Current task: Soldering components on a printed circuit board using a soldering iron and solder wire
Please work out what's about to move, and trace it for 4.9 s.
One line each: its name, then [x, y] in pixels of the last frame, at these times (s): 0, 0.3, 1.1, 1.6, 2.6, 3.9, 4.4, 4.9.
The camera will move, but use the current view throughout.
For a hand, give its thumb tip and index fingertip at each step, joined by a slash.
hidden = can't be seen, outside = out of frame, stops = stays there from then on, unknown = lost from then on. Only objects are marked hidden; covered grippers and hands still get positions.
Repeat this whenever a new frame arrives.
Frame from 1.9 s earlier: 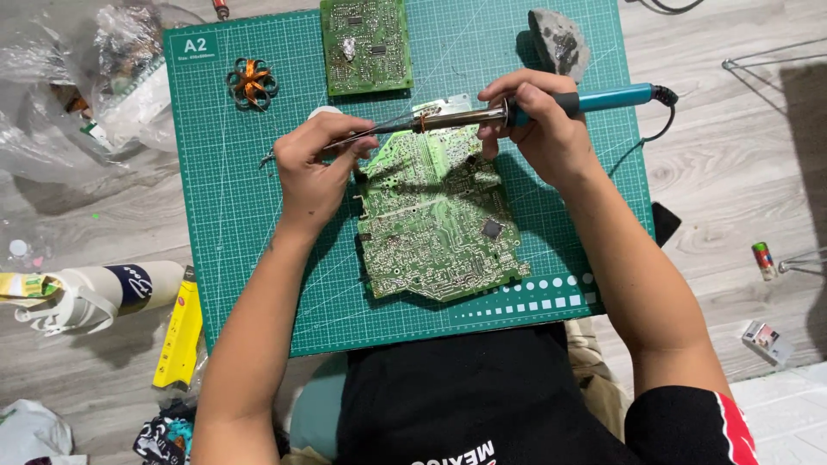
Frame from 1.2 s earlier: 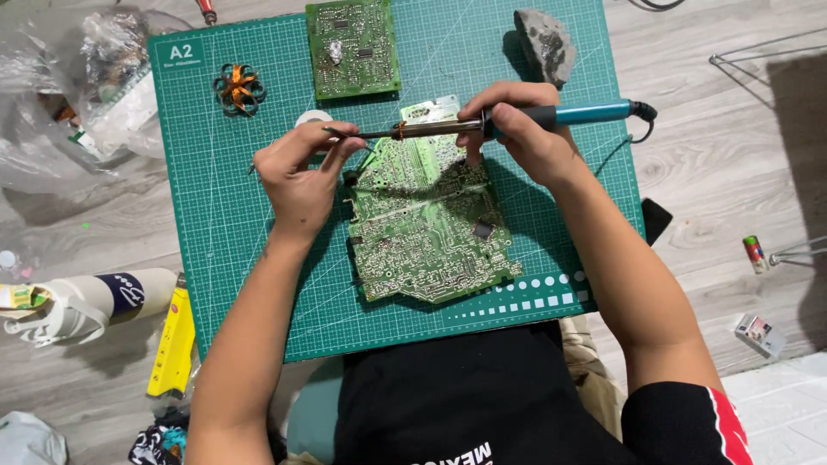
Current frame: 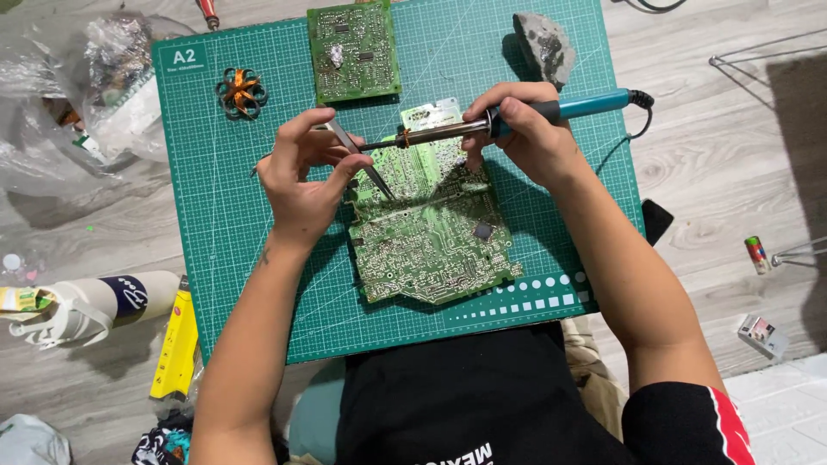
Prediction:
teal-handled soldering iron: [494, 121] [498, 123] [504, 118] [532, 99] [554, 89] [566, 82] [541, 82] [485, 129]
metal tweezers: [360, 159] [360, 162] [348, 123] [345, 111] [373, 129] [390, 156] [398, 167] [402, 162]
left hand: [371, 153]/[334, 113] [369, 162]/[354, 123] [369, 150]/[368, 143] [352, 131]/[350, 124] [360, 140]/[361, 128] [372, 163]/[371, 157] [376, 170]/[378, 164] [382, 162]/[389, 157]
right hand: [501, 107]/[469, 115] [512, 103]/[479, 117] [518, 98]/[480, 108] [552, 79]/[515, 90] [565, 70]/[533, 85] [581, 62]/[550, 75] [566, 68]/[523, 70] [450, 165]/[467, 134]

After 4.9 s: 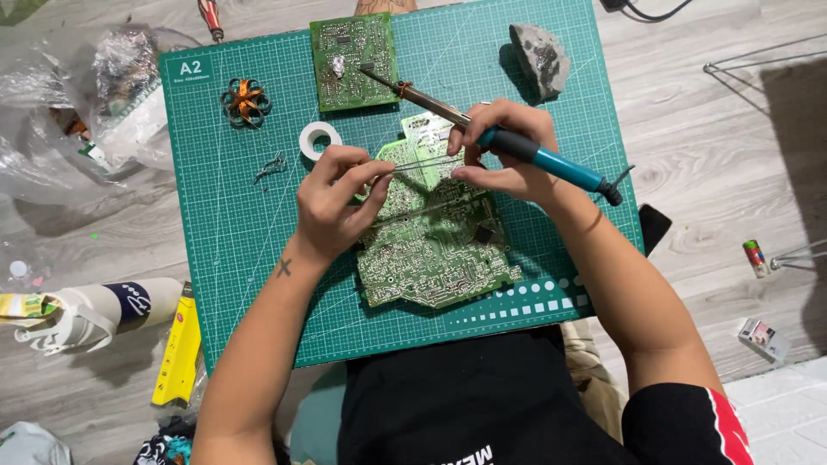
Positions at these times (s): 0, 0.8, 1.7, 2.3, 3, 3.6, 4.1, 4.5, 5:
teal-handled soldering iron: [483, 134] [479, 133] [460, 159] [451, 164] [482, 140] [501, 158] [490, 164] [477, 170] [476, 173]
metal tweezers: [403, 168] [406, 167] [418, 180] [414, 180] [410, 180] [395, 167] [390, 163] [385, 161] [382, 160]
left hand: [384, 167]/[391, 163] [389, 169]/[393, 163] [407, 182]/[413, 169] [402, 185]/[411, 177] [397, 183]/[406, 174] [391, 170]/[397, 156] [386, 168]/[391, 155] [385, 162]/[387, 149] [388, 165]/[390, 157]
right hand: [451, 170]/[467, 140] [450, 154]/[462, 141] [433, 180]/[438, 175] [431, 178]/[432, 173] [469, 139]/[455, 140] [480, 143]/[474, 157] [468, 160]/[460, 166] [461, 171]/[453, 173] [459, 178]/[451, 180]

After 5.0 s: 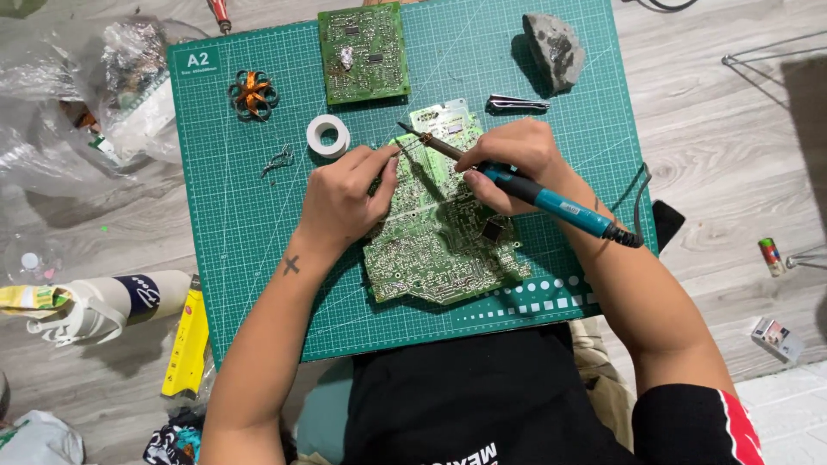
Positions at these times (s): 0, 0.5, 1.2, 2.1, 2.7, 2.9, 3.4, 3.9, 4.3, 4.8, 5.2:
teal-handled soldering iron: [486, 167] [530, 145] [516, 156] [508, 145] [504, 154] [505, 153] [503, 151] [503, 148] [490, 149] stops
metal tweezers: [389, 152] [407, 192] [431, 214] [418, 187] [422, 195] [421, 200] [418, 202] [416, 211] [416, 208] [420, 210] [417, 200]
left hand: [395, 157]/[397, 149] [408, 182]/[409, 186] [427, 216]/[438, 210] [431, 204]/[437, 192] [437, 212]/[439, 206] [437, 216]/[441, 210] [432, 214]/[437, 208] [440, 212]/[438, 198] [425, 203]/[420, 187] [425, 195]/[417, 193] [419, 185]/[414, 178]
right hand: [468, 172]/[460, 174] [495, 146]/[487, 159] [501, 130]/[503, 176] [489, 130]/[482, 159] [479, 143]/[477, 177] [480, 139]/[478, 175] [484, 124]/[478, 174] [487, 121]/[475, 166] [480, 129]/[468, 165] [485, 125]/[470, 167] [485, 121]/[467, 161]

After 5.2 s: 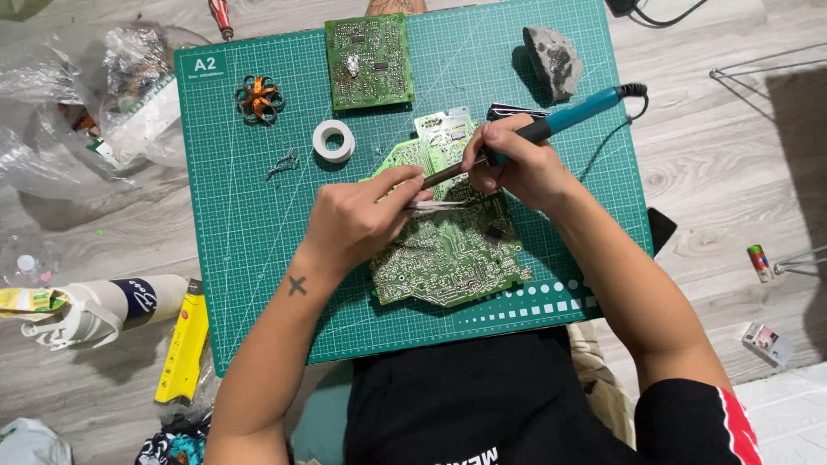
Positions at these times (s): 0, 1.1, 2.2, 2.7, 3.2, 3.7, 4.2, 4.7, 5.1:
teal-handled soldering iron: [495, 151] [490, 157] [483, 174] [480, 178] [477, 168] [461, 180] [456, 189] stops
metal tweezers: [421, 205] [410, 196] [403, 207] [397, 205] [384, 188] [370, 182] [364, 186] [372, 194] [370, 193]
left hand: [424, 191]/[419, 184] [408, 182]/[407, 175] [408, 190]/[415, 179] [406, 189]/[405, 186] [392, 168]/[389, 169] [388, 160]/[371, 177] [385, 153]/[380, 156] [384, 154]/[378, 160] [380, 153]/[374, 158]
right hand: [488, 130]/[471, 168] [469, 148]/[452, 171] [466, 172]/[450, 184] [462, 181]/[451, 176] [470, 171]/[448, 163] [455, 191]/[446, 168] [449, 198]/[440, 176] stops

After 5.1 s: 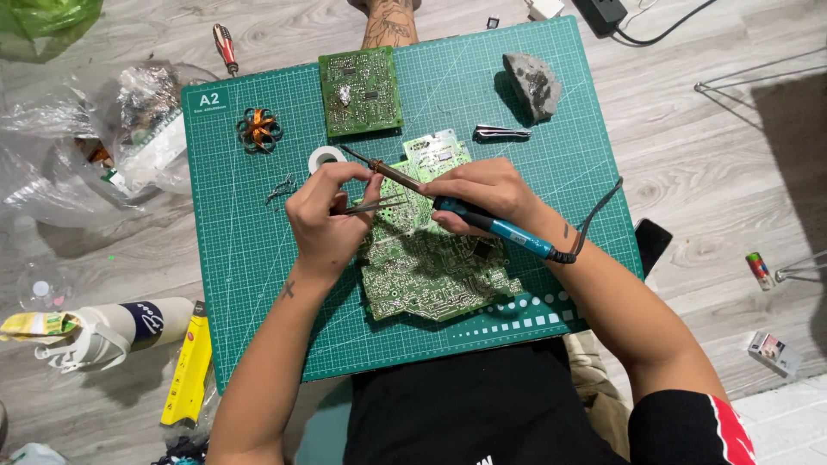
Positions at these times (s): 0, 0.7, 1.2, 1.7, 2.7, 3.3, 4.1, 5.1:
teal-handled soldering iron: [441, 201] [442, 203] [443, 202] [442, 200] [445, 195] [442, 196] [534, 134] [520, 130]
metal tweezers: [366, 207] [372, 206] [377, 210] [381, 210] [382, 210] [382, 210] [377, 220] [385, 186]
left hand: [374, 170]/[368, 174] [374, 172]/[373, 177] [375, 177]/[382, 184] [375, 181]/[386, 184] [376, 183]/[384, 181] [377, 187]/[386, 184] [387, 200]/[389, 188] [385, 183]/[377, 184]
right hand: [438, 212]/[426, 192] [439, 214]/[425, 192] [442, 213]/[428, 193] [441, 210]/[427, 190] [444, 200]/[427, 184] [443, 203]/[426, 186] [511, 113]/[501, 142] [510, 106]/[500, 133]

